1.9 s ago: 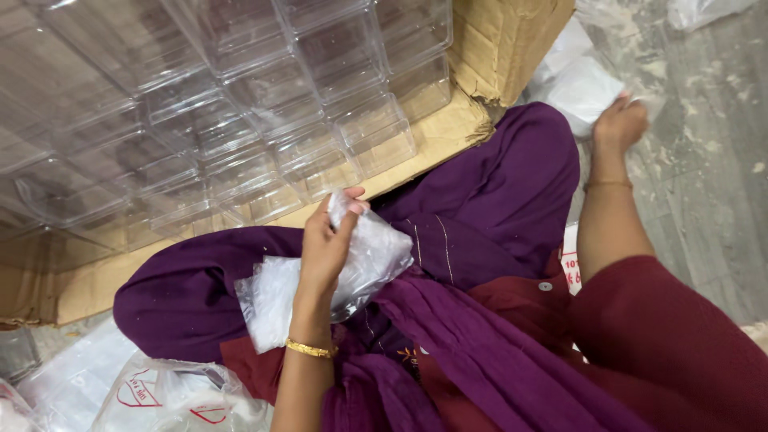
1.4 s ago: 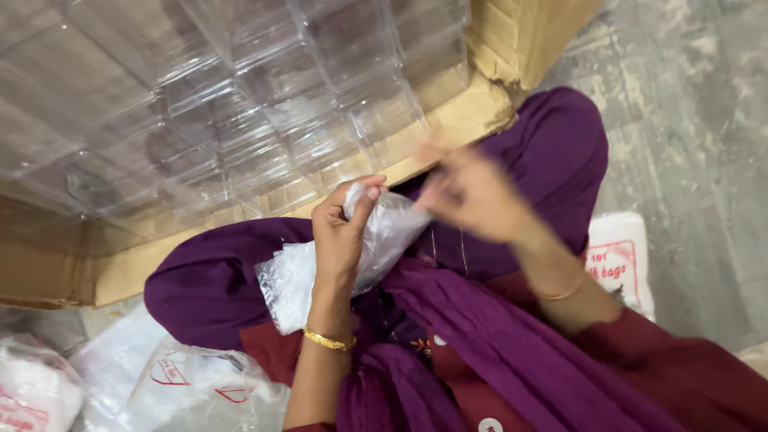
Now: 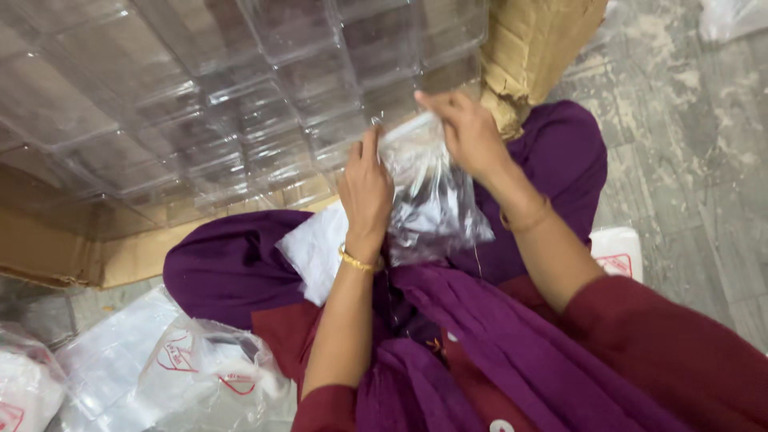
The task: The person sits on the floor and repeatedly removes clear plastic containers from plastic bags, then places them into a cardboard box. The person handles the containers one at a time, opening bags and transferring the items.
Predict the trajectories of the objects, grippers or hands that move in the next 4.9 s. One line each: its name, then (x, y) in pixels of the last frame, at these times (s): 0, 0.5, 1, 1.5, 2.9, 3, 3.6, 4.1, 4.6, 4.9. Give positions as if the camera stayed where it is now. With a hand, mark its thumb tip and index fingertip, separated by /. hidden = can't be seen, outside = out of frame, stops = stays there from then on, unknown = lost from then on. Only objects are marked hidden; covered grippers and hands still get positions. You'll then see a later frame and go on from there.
bundle of thin plastic bags: (322, 250) (329, 252) (259, 273) (199, 315) (123, 344) (114, 319) (158, 334) (210, 328) (249, 322) (248, 310)
clear plastic container: (406, 138) (419, 196) (599, 111) hidden hidden hidden hidden hidden hidden hidden
thin clear plastic bag: (430, 198) (425, 206) (606, 108) hidden hidden hidden hidden hidden hidden hidden
clear plastic container: hidden hidden hidden hidden hidden hidden (223, 203) (252, 227) (311, 196) (317, 201)
clear plastic container: hidden (344, 156) (344, 156) (344, 156) (344, 156) (344, 156) (344, 156) (400, 141) (400, 140) (426, 143)
left hand: (377, 153)/(375, 122) (382, 185)/(382, 172) (251, 220)/(244, 204) (205, 260)/(201, 265) (97, 277)/(91, 279) (102, 240)/(91, 237) (219, 236)/(196, 191) (235, 262)/(189, 212) (315, 226)/(258, 187) (319, 227)/(277, 166)
right hand: (447, 114)/(420, 92) (448, 154)/(441, 150) (643, 98)/(629, 89) (583, 62)/(603, 28) (533, 56)/(554, 10) (532, 57)/(551, 16) (367, 197)/(355, 154) (426, 151)/(420, 118) (430, 152)/(425, 121) (451, 147)/(450, 115)

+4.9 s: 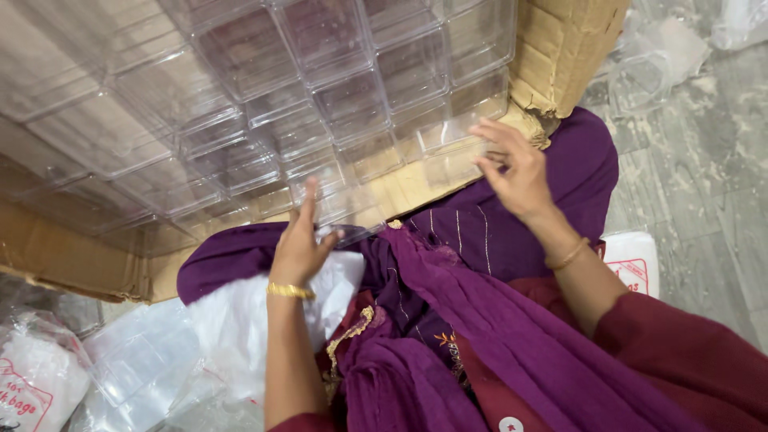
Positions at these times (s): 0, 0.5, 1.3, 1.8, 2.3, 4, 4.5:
bundle of thin plastic bags: (276, 314) (312, 301) (328, 314) (356, 296) (359, 317) (370, 278) (374, 282)
clear plastic container: (346, 210) (390, 196) (385, 191) (385, 191) (385, 191) (651, 121) (620, 68)
thin clear plastic bag: hidden hidden hidden (385, 266) (406, 287) (662, 126) (617, 76)
clear plastic container: (454, 156) (431, 141) stops
left hand: (343, 235)/(305, 175) (386, 227)/(358, 174) (362, 219)/(338, 197) (368, 234)/(363, 217) (369, 245)/(376, 259) (387, 194)/(393, 186) (408, 194)/(409, 190)
right hand: (475, 159)/(475, 128) (459, 153)/(457, 125) (468, 165)/(463, 145) (410, 233)/(401, 229) (420, 237)/(415, 248) (693, 111)/(687, 118) (422, 226)/(417, 207)

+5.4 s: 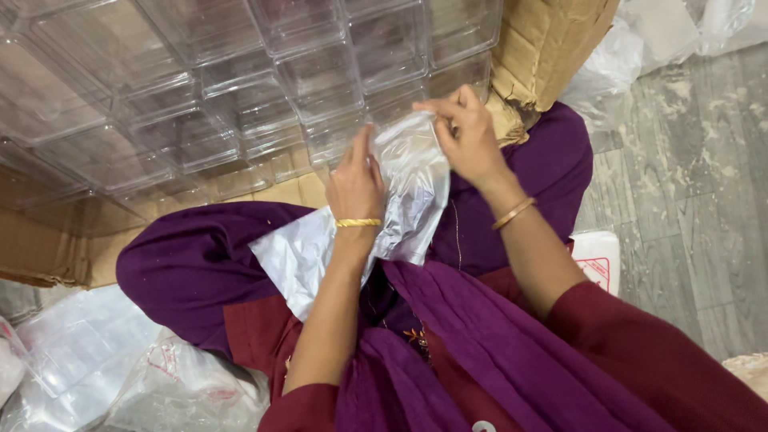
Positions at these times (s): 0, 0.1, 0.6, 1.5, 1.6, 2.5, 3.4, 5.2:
bundle of thin plastic bags: (310, 254) (310, 258) (316, 276) (376, 253) (378, 253) (361, 247) (395, 263) (159, 77)
clear plastic container: (402, 122) (408, 141) (411, 209) (631, 55) (631, 55) (631, 55) (631, 55) hidden
thin clear plastic bag: (410, 186) (414, 197) (416, 230) (629, 60) (629, 60) (629, 60) (629, 60) hidden
clear plastic container: (336, 144) (336, 144) (336, 144) (336, 144) (336, 144) (336, 144) (399, 211) hidden
thin clear plastic bag: hidden hidden hidden hidden hidden (359, 174) (401, 228) hidden
left hand: (373, 156)/(369, 136) (370, 160)/(370, 138) (372, 188)/(372, 184) (399, 182)/(404, 177) (394, 180)/(400, 174) (316, 170)/(308, 176) (361, 194)/(362, 191) outside
right hand: (444, 121)/(425, 104) (453, 140)/(427, 115) (445, 166)/(438, 161) (639, 67)/(671, 44) (543, 111)/(546, 91) (394, 148)/(385, 142) (433, 173)/(424, 163) unknown

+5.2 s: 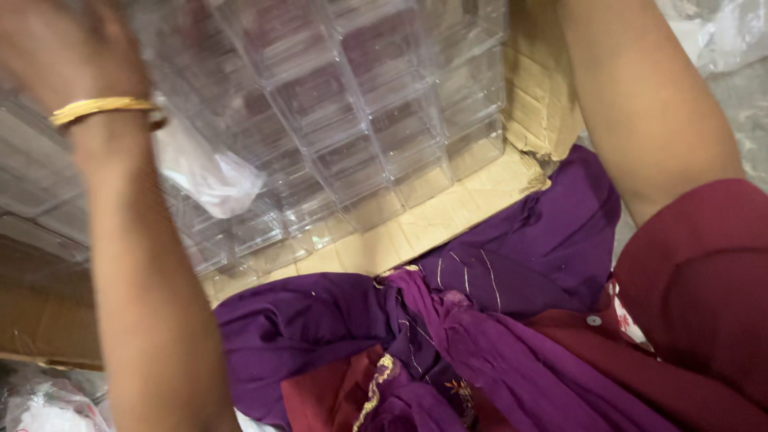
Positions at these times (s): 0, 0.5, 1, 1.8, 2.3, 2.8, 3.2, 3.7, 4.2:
bundle of thin plastic bags: (204, 168) (216, 226) (232, 304) (359, 311) (400, 287) (401, 292) (417, 311) (443, 324) (467, 288)
clear plastic container: hidden hidden hidden (469, 170) (469, 170) (469, 170) (469, 170) (469, 170) (486, 224)
thin clear plastic bag: hidden hidden hidden hidden hidden hidden (444, 281) (484, 256) (488, 254)

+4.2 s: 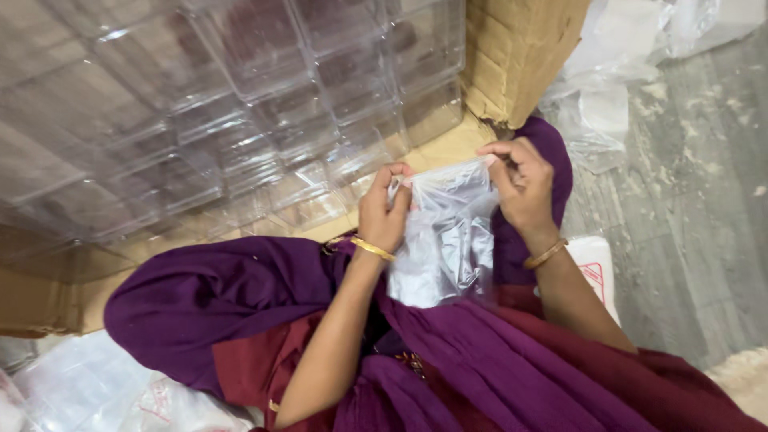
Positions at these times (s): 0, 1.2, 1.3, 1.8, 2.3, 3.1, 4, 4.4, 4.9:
bundle of thin plastic bags: (426, 264) (435, 250) (434, 249) (432, 255) (391, 254) (425, 278) (457, 262) (442, 259) (437, 270)
clear plastic container: (446, 198) (603, 112) (599, 87) (599, 87) (599, 87) (599, 87) hidden hidden hidden
thin clear plastic bag: (446, 228) (599, 112) (589, 95) (589, 95) (589, 95) (589, 95) hidden hidden hidden
clear plastic container: (366, 162) (366, 162) (366, 162) (366, 162) (366, 162) (434, 233) (593, 90) stops
thin clear plastic bag: hidden hidden hidden hidden (381, 193) (435, 247) (588, 99) stops
left hand: (405, 185)/(406, 172) (433, 193)/(444, 177) (427, 189)/(444, 178) (414, 190)/(425, 207) (349, 192)/(340, 198) (399, 184)/(401, 187) (388, 184)/(415, 173) (393, 202)/(402, 194) (371, 216)/(391, 224)
right hand: (490, 163)/(481, 155) (617, 132)/(616, 126) (579, 109)/(615, 86) (457, 192)/(450, 189) (408, 156)/(399, 152) (452, 182)/(431, 192) (436, 220)/(433, 194) (436, 198)/(429, 192) (428, 190)/(420, 195)

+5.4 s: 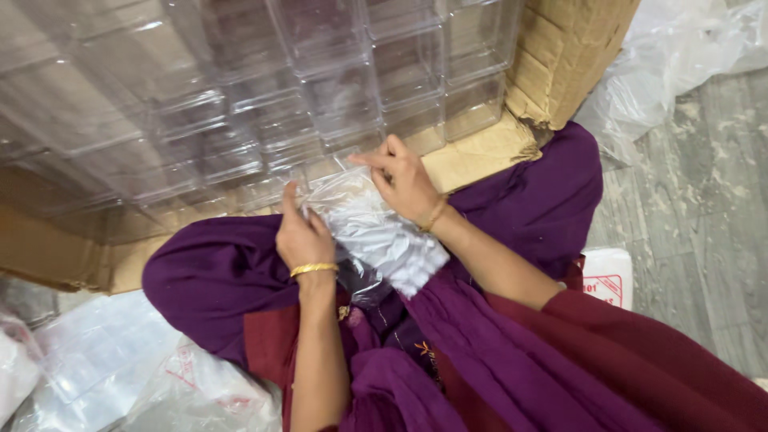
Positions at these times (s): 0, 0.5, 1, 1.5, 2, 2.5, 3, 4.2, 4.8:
bundle of thin plastic bags: (390, 246) (427, 261) (408, 293) (322, 247) (406, 240) (425, 239) (418, 250) (435, 217) (655, 134)
clear plastic container: (330, 186) (418, 219) (463, 278) (634, 141) (621, 86) (621, 86) (621, 86) (621, 86) hidden
thin clear plastic bag: (348, 216) (430, 237) (460, 263) (630, 141) (615, 93) (615, 93) (615, 93) (615, 93) hidden
clear plastic container: (264, 196) (264, 196) (264, 196) (295, 182) (403, 155) (403, 155) (403, 155) (424, 208) (649, 134)
left hand: (308, 203)/(295, 186) (376, 205)/(380, 201) (413, 204)/(406, 193) (268, 207)/(250, 185) (361, 189)/(376, 176) (370, 189)/(392, 181) (388, 191)/(400, 198) (385, 198)/(386, 195) (284, 152)/(285, 136)
right hand: (375, 170)/(354, 156) (449, 190)/(444, 183) (476, 220)/(454, 227) (651, 151)/(658, 145) (515, 154)/(514, 154) (443, 200)/(437, 167) (425, 211)/(419, 207) (452, 181)/(449, 174) (733, 157)/(704, 125)

